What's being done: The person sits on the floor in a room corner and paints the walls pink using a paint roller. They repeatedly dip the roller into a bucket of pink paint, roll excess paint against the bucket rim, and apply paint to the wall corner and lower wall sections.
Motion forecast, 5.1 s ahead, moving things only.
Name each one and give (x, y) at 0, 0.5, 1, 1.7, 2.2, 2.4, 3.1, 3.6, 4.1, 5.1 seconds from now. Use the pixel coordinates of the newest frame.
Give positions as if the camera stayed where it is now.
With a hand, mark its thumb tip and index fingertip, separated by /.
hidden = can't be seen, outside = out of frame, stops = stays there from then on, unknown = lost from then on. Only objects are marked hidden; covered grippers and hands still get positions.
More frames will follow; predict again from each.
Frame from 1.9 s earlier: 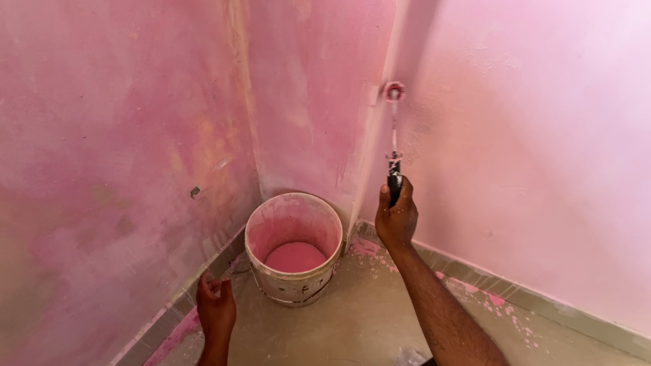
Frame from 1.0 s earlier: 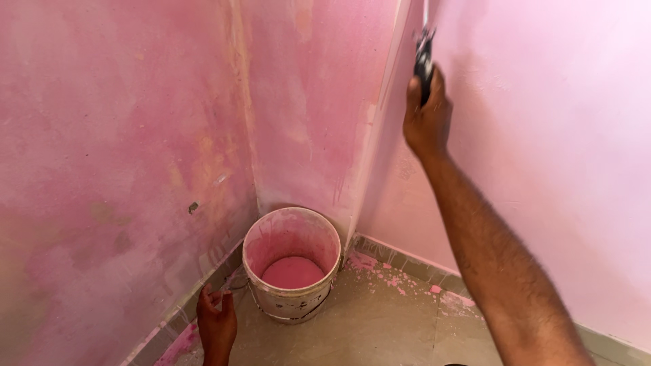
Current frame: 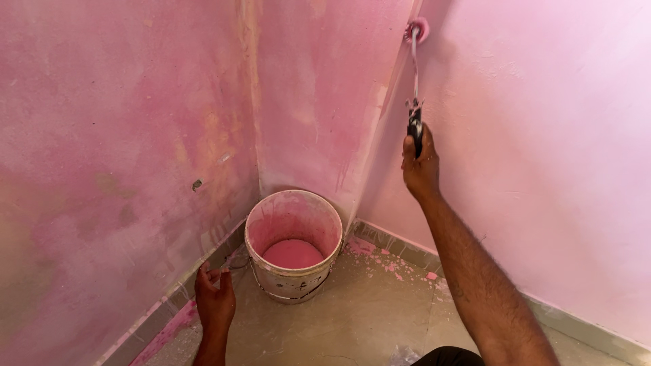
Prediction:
small paint roller with black handle: (416, 97) (406, 128) (382, 184) (406, 128) (461, 17) outside (424, 95) (380, 207) (375, 237) (350, 284)
left hand: (227, 267)/(207, 259) (235, 269)/(218, 261) (235, 271)/(219, 262) (233, 268)/(217, 260) (232, 265)/(212, 257) (230, 265)/(210, 256) (230, 266)/(210, 258) (232, 268)/(210, 259) (250, 263)/(232, 255) (282, 278)/(260, 262)
right hand: (407, 138)/(417, 123) (399, 165)/(406, 152) (379, 218)/(389, 201) (398, 164)/(407, 148) (451, 55)/(456, 39) outside (418, 134)/(425, 119) (383, 237)/(389, 222) (379, 268)/(384, 249) (366, 317)/(365, 311)

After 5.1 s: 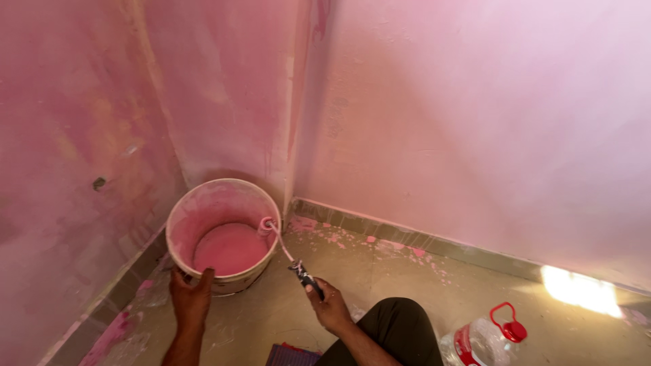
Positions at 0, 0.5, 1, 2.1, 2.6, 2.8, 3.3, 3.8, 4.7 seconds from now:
small paint roller with black handle: (290, 258) (299, 257) (288, 264) (240, 241) (252, 259) (245, 245) (251, 268) (270, 259) (258, 249)
white bucket of pink paint: (224, 236) (229, 234) (232, 235) (256, 244) (257, 244) (262, 246) (254, 241) (256, 244) (261, 249)
left hand: (215, 265)/(190, 252) (216, 268)/(183, 258) (212, 272)/(186, 272) (227, 284)/(204, 275) (228, 284)/(205, 275) (231, 285)/(207, 277) (226, 281)/(205, 275) (225, 283)/(203, 276) (233, 287)/(209, 282)
right hand: (307, 286)/(307, 282) (313, 290)/(312, 283) (301, 298)/(303, 287) (265, 255)/(256, 244) (278, 263)/(272, 259) (268, 259)/(262, 249) (282, 268)/(266, 265) (308, 279)/(299, 264) (286, 267)/(279, 251)

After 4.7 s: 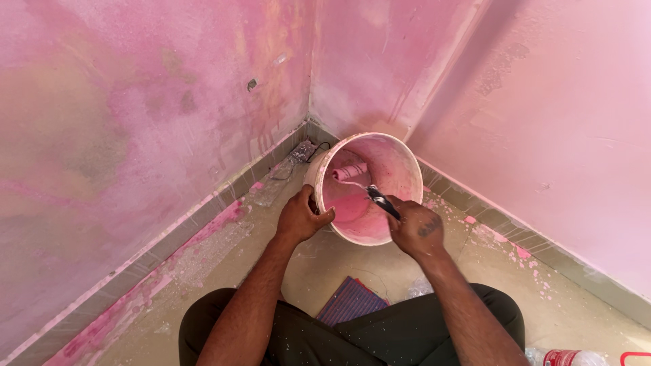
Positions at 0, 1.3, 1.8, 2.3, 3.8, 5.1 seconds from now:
small paint roller with black handle: (367, 188) (356, 188) (371, 197) (390, 205) (386, 215) (376, 178)
white bucket of pink paint: (365, 189) (366, 190) (364, 188) (363, 186) (348, 174) (337, 171)
left hand: (334, 213)/(315, 202) (336, 214)/(315, 202) (336, 214)/(314, 203) (335, 212)/(314, 202) (319, 201)/(303, 197) (313, 195)/(299, 195)
right hand: (389, 214)/(386, 196) (371, 207)/(368, 196) (393, 215)/(388, 199) (420, 243)/(410, 235) (411, 253)/(398, 249) (396, 200)/(390, 200)

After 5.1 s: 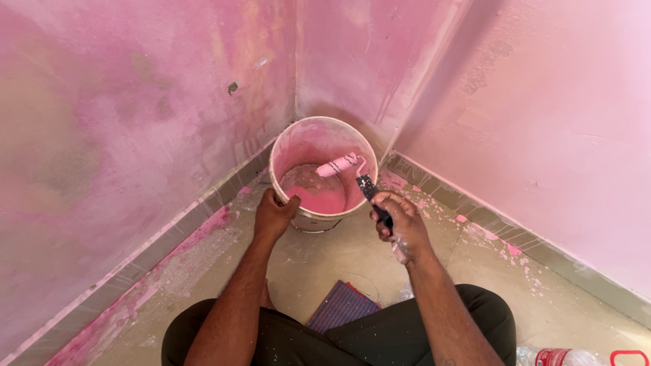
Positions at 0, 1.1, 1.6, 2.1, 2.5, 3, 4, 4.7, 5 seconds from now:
small paint roller with black handle: (361, 179) (334, 186) (353, 188) (351, 185) (346, 210) (347, 218) (355, 224) (355, 224) (350, 221)
white bucket of pink paint: (323, 173) (350, 188) (351, 189) (356, 195) (356, 195) (355, 193) stops
left hand: (299, 198)/(285, 198) (315, 214)/(296, 205) (317, 214)/(298, 203) (323, 219)/(303, 207) (326, 219)/(306, 206) (324, 218)/(303, 205) stops
right hand: (382, 201)/(376, 201) (362, 186)/(352, 189) (374, 193)/(366, 197) (375, 209)/(364, 188) (370, 221)/(356, 212) (375, 235)/(357, 222) (374, 356)/(348, 341) (380, 227)/(387, 201) (371, 248)/(372, 227)

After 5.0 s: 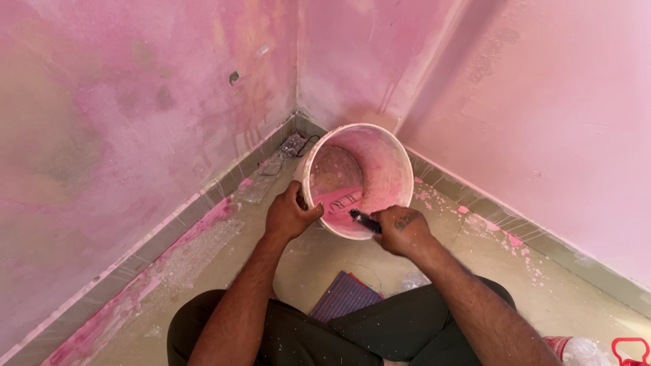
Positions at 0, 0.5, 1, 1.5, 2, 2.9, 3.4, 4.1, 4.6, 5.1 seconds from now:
small paint roller with black handle: (353, 211) (348, 210) (345, 196) (352, 194) (347, 198) (325, 187) (327, 186) (338, 210) (356, 211) (344, 192)
white bucket of pink paint: (355, 181) (363, 194) (354, 198) (353, 196) (348, 187) (346, 182) (350, 187) (343, 182) (341, 178) (341, 170)
left hand: (323, 208)/(303, 197) (321, 215)/(306, 196) (304, 198)/(292, 187) (303, 198)/(291, 187) (300, 193)/(288, 168) (296, 189)/(291, 165) (299, 191)/(293, 166) (292, 180)/(286, 166) (292, 178)/(285, 165) (300, 192)/(288, 172)
right hand: (374, 238)/(374, 217) (368, 218)/(365, 215) (369, 223)/(367, 202) (377, 226)/(377, 209) (377, 226)/(377, 204) (354, 202)/(346, 203) (356, 203)/(348, 203) (370, 239)/(361, 229) (368, 251)/(356, 250) (356, 234)/(360, 210)

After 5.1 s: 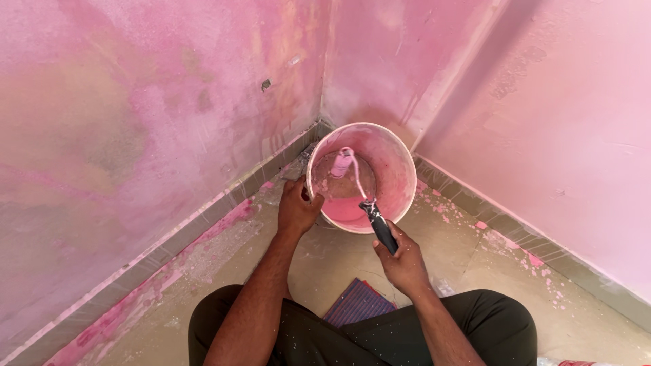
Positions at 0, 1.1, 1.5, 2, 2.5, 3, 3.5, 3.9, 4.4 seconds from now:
small paint roller with black handle: (364, 199) (330, 190) (332, 193) (346, 202) (338, 193) (336, 193) (358, 178) (362, 180) (380, 155)
white bucket of pink paint: (361, 178) (351, 169) (339, 167) (334, 169) (334, 170) (331, 169) (333, 178) (336, 178) (330, 176)
left hand: (320, 197)/(310, 177) (328, 195)/(298, 163) (315, 177)/(291, 153) (292, 176)/(291, 158) (291, 176)/(293, 160) (296, 170)/(288, 165) (301, 185)/(292, 175) (299, 184)/(293, 171) (294, 183)/(288, 172)
right hand: (374, 241)/(379, 218) (342, 232)/(342, 212) (351, 232)/(348, 213) (377, 234)/(370, 210) (372, 222)/(360, 201) (361, 216)/(356, 199) (385, 205)/(384, 176) (389, 205)/(387, 183) (387, 194)/(387, 187)

